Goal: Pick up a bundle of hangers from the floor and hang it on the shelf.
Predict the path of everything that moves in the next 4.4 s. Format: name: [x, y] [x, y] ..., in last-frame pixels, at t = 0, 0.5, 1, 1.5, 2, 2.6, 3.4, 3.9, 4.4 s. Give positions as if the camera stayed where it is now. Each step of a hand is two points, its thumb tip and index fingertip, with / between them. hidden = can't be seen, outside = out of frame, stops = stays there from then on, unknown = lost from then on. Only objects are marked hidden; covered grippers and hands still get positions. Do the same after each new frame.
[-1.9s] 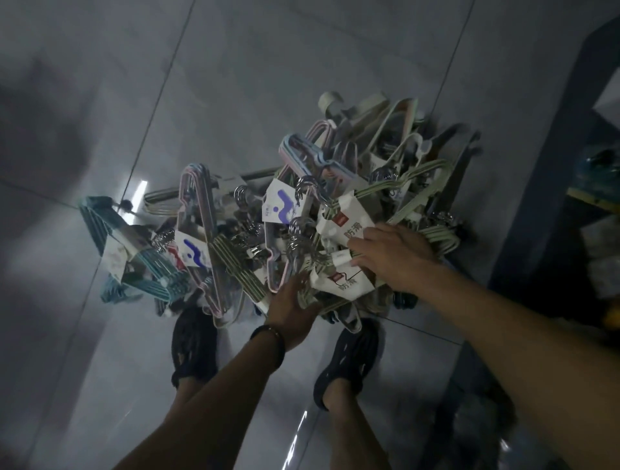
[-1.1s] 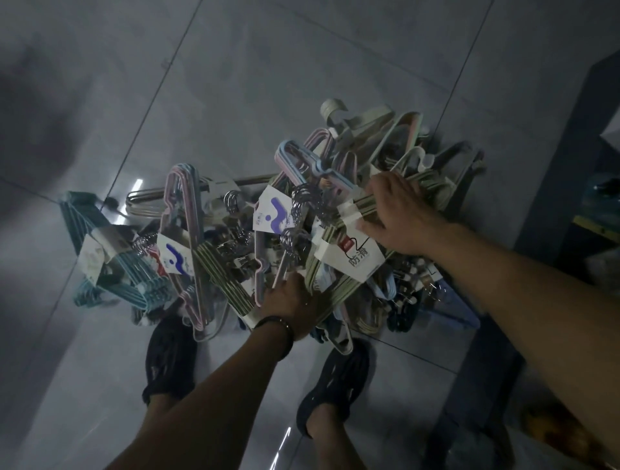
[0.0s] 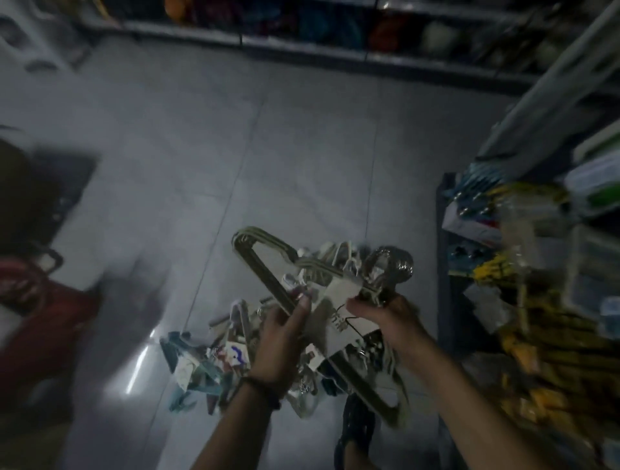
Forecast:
green hanger bundle: [341, 312] outside hidden hidden hidden hidden hidden hidden hidden
left hand: [313, 302]/[311, 296] [533, 379]/[521, 452] unknown

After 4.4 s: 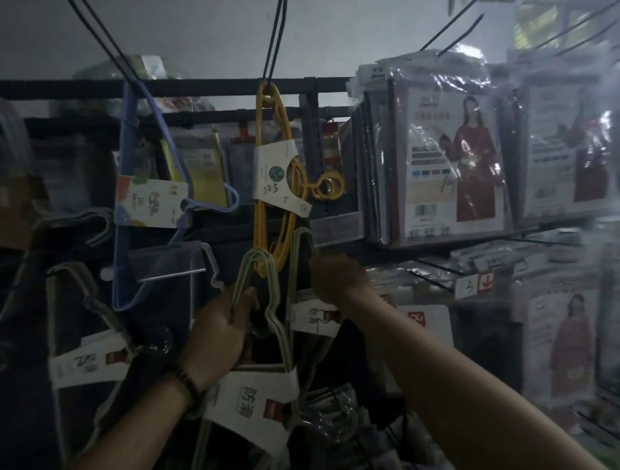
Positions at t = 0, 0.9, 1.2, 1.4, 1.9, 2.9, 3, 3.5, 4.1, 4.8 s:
green hanger bundle: [252, 405] [347, 365] [351, 353] [337, 338] [312, 323] hidden hidden hidden hidden hidden
left hand: [247, 289]/[255, 314] [321, 327]/[304, 276] [320, 323]/[308, 275] [311, 330]/[297, 278] [290, 363]/[278, 351] unknown
right hand: [316, 262]/[321, 272] [343, 290]/[355, 293] [349, 287]/[357, 285] [334, 271]/[338, 281] [323, 278]/[327, 275] unknown

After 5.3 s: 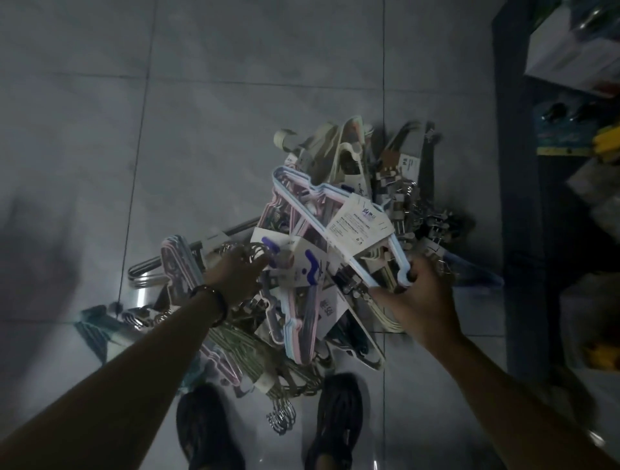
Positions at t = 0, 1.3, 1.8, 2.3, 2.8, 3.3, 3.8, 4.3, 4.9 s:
pink and blue hanger bundle: [355, 228] [322, 257] [330, 224] [258, 214] [366, 302] hidden hidden hidden hidden
pink and blue hanger bundle: [295, 264] [296, 259] [306, 222] [238, 224] [317, 269] hidden hidden hidden hidden
left hand: [271, 253]/[263, 263] [318, 288]/[293, 274] [318, 269]/[297, 257] [277, 249]/[266, 246] [334, 358]/[288, 281] unknown
right hand: [369, 292]/[397, 275] [295, 322]/[316, 295] [310, 360]/[312, 345] [314, 397]/[325, 367] [487, 373]/[559, 301] unknown

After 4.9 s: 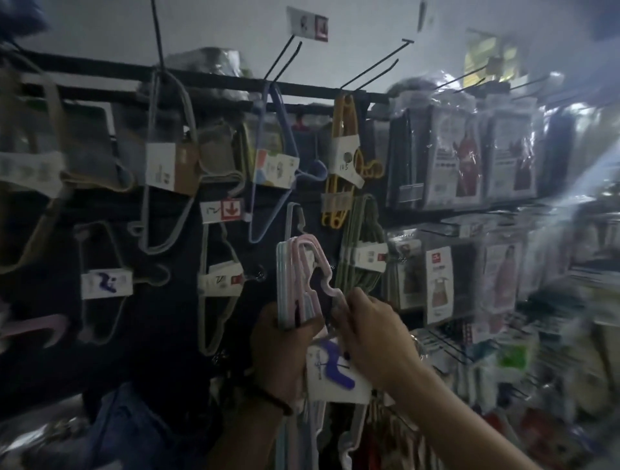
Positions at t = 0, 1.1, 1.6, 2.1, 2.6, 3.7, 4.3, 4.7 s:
pink and blue hanger bundle: [337, 368] [338, 292] [339, 295] [313, 283] [304, 270] stops
pink and blue hanger bundle: [302, 360] [296, 274] [305, 284] [305, 300] [315, 300] [337, 275] [319, 269] [318, 282]
left hand: [324, 322]/[309, 308] [284, 250]/[290, 246] [301, 252]/[308, 249] [292, 262]/[293, 263] [292, 261]/[292, 268] [319, 262]/[312, 237] [310, 300]/[304, 299] outside
right hand: [336, 303]/[345, 318] [350, 240]/[343, 231] [357, 246]/[352, 236] [322, 234]/[321, 239] [318, 226]/[324, 242] [332, 245]/[332, 241] [312, 253]/[319, 233] [251, 437]/[247, 432]

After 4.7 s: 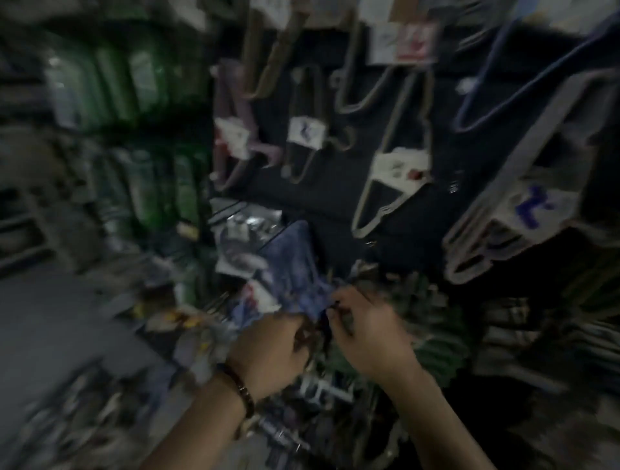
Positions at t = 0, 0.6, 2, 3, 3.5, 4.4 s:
left hand: [308, 343]/[304, 350] outside outside outside outside outside
right hand: [333, 310]/[334, 304] outside outside outside outside outside

